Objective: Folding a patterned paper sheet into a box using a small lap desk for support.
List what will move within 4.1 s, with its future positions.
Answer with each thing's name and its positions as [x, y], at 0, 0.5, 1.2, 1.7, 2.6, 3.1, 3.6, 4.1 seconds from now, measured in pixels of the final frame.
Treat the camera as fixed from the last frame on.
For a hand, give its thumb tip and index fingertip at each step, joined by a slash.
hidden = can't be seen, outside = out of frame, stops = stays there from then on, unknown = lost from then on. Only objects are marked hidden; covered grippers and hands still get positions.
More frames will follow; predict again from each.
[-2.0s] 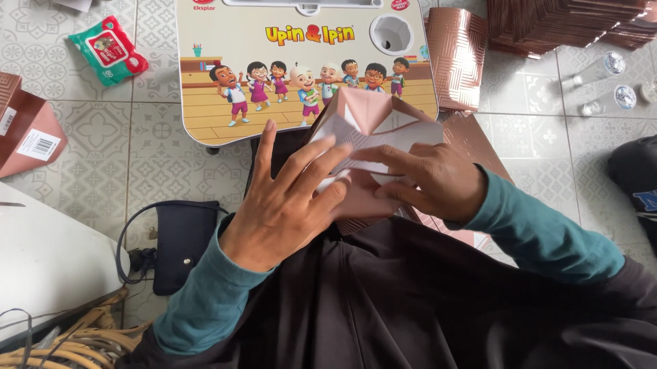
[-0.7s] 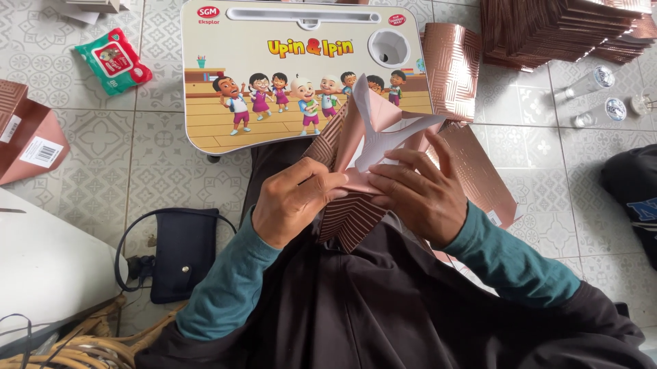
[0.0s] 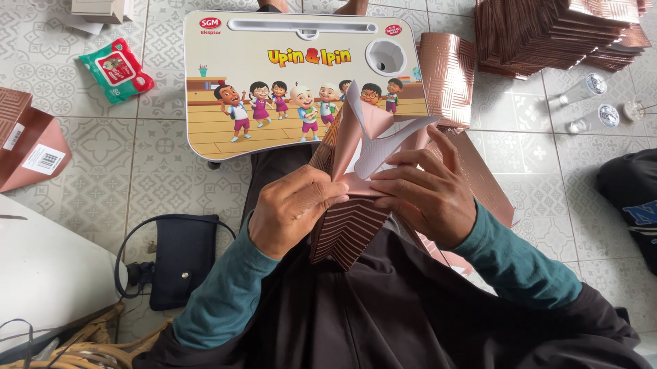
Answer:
rose-gold patterned paper bag: [361, 174] [357, 173] [350, 174] [352, 164] [351, 163] [350, 163] [348, 173] [354, 232]
left hand: [347, 190]/[346, 195] [342, 183]/[343, 195] [338, 182]/[343, 197] [362, 200]/[355, 197] [347, 190]/[351, 202] [356, 193]/[357, 199] [336, 206]/[334, 187] [331, 196]/[353, 170]
right hand: [374, 203]/[371, 186] [354, 191]/[359, 193] [375, 198]/[373, 167] [371, 210]/[372, 184] [374, 211]/[372, 191] [376, 203]/[382, 193] [374, 223]/[369, 211] [373, 202]/[367, 164]

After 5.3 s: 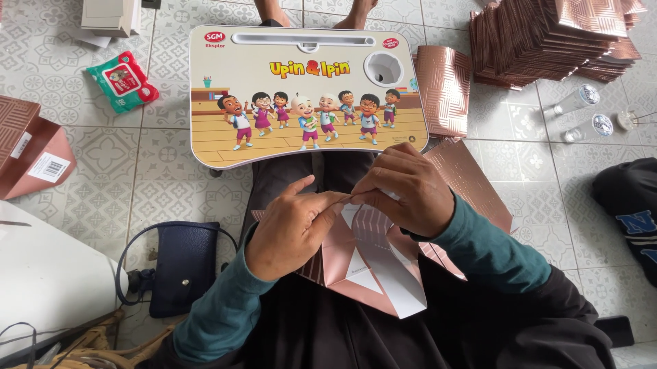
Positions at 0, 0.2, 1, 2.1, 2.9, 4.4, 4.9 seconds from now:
rose-gold patterned paper bag: [351, 251] [350, 251] [331, 194] [329, 94] [323, 93] stops
left hand: [342, 204]/[353, 201] [340, 206]/[350, 202] [285, 215]/[241, 128] [290, 137]/[296, 113] [291, 119]/[300, 120] [294, 118]/[293, 121] [289, 105]/[283, 95]
right hand: [354, 198]/[356, 195] [354, 197]/[358, 198] [430, 148]/[408, 155] [369, 125]/[369, 103] [365, 123]/[363, 113] [361, 117]/[362, 118] [366, 112]/[375, 114]

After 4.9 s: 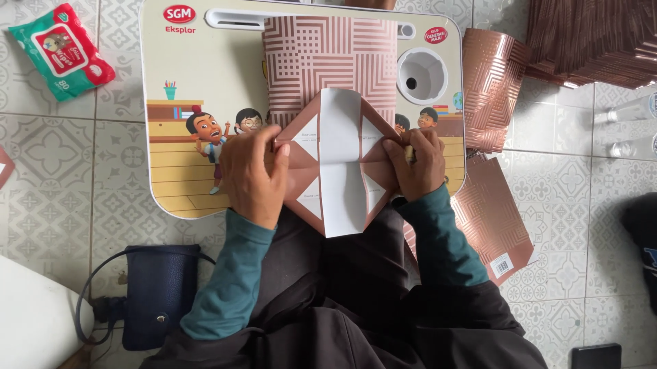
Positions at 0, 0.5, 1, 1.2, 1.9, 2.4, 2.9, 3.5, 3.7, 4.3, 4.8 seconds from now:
rose-gold patterned paper bag: [334, 118] [334, 118] [333, 117] [331, 116] [330, 122] [332, 124] [332, 130] [333, 121] [330, 132] [330, 124] [332, 136]
left hand: [285, 142]/[277, 128] [321, 198]/[307, 157] [320, 193]/[306, 162] [323, 196]/[306, 167] [329, 197]/[313, 164] [329, 194]/[318, 166] [313, 171]/[302, 168] [295, 144]/[305, 137] [302, 172]/[309, 158] [326, 207]/[311, 177] [322, 245]/[327, 188]
right hand: [389, 145]/[400, 147] [371, 185]/[376, 159] [363, 186]/[369, 159] [360, 185]/[366, 159] [348, 189]/[346, 162] [329, 198]/[324, 166] [358, 189]/[353, 173] [378, 141]/[367, 132] [386, 162]/[361, 151] [299, 189]/[303, 155] [389, 170]/[381, 150]

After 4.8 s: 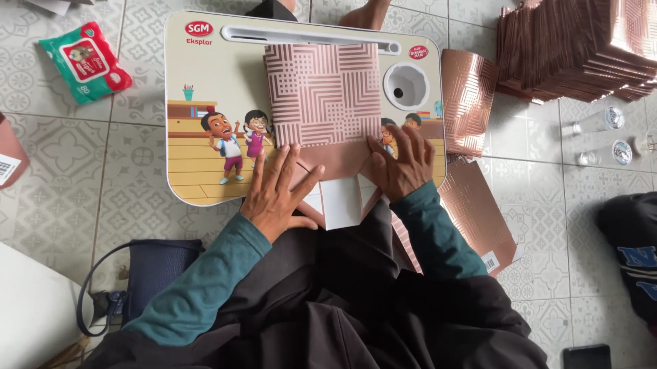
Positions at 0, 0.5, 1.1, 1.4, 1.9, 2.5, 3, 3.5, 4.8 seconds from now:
rose-gold patterned paper bag: [326, 125] [329, 114] [329, 104] [329, 104] [329, 102] [287, 93] [283, 90] [285, 90] [281, 95]
left hand: [318, 226]/[323, 167] [292, 172]/[319, 159] [317, 180]/[311, 171] [318, 181]/[309, 178] [316, 158]/[326, 145] [317, 154]/[319, 135] [314, 143]/[328, 126] [320, 145]/[338, 120] [326, 131]/[336, 117]
right hand: [377, 155]/[370, 140] [351, 209]/[353, 164] [361, 176]/[364, 172] [361, 181]/[361, 174] [357, 163]/[370, 154] [346, 119]/[349, 115] [310, 189]/[306, 171] [320, 178]/[320, 162] [301, 201]/[297, 178]

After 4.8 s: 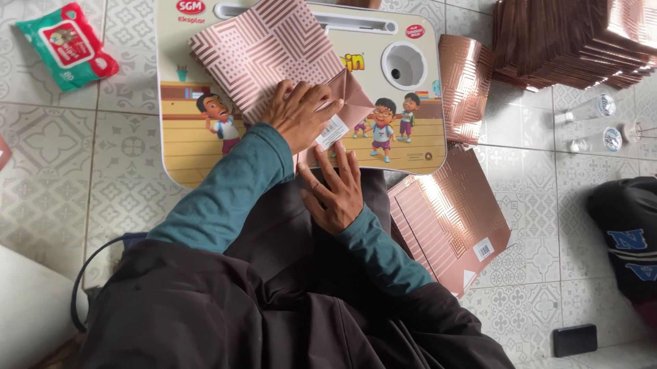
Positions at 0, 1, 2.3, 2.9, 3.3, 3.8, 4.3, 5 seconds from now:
rose-gold patterned paper bag: [279, 80] [274, 64] [278, 38] [338, 43] [371, 31] [542, 50] [452, 87] [458, 85]
left hand: [325, 118]/[336, 103] [308, 148]/[315, 122] [269, 126]/[225, 92] [320, 119]/[309, 118] [335, 84]/[339, 87] [506, 100]/[490, 60] [435, 127]/[431, 100] [439, 130]/[441, 98]
right hand: [301, 190]/[297, 166] [337, 120]/[339, 93] [331, 111]/[331, 108] [408, 111]/[405, 113] [429, 93]/[426, 87] [552, 94]/[554, 88] [468, 117]/[477, 115] [469, 116]/[487, 106]

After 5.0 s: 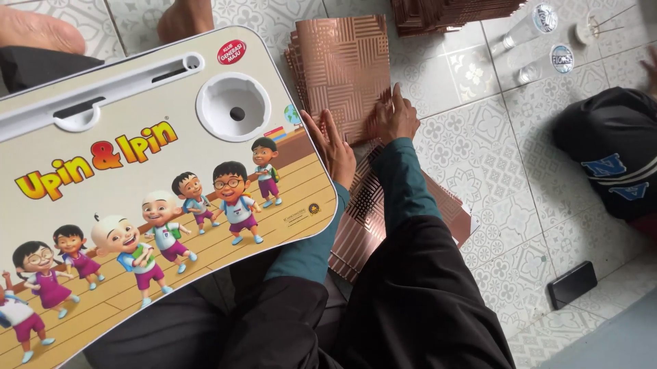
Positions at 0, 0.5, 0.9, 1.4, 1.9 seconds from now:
rose-gold patterned paper bag with barcode: [368, 213] [392, 222] [397, 228] [406, 231] [475, 242]
left hand: [342, 143]/[323, 111] [355, 229]/[352, 193] [354, 243]/[349, 215] [352, 240]/[354, 218] [387, 230]/[383, 230]
right hand: [379, 103]/[397, 83] [422, 212]/[447, 198] [433, 257]/[453, 260] [458, 263]/[468, 260] [525, 281]/[539, 288]

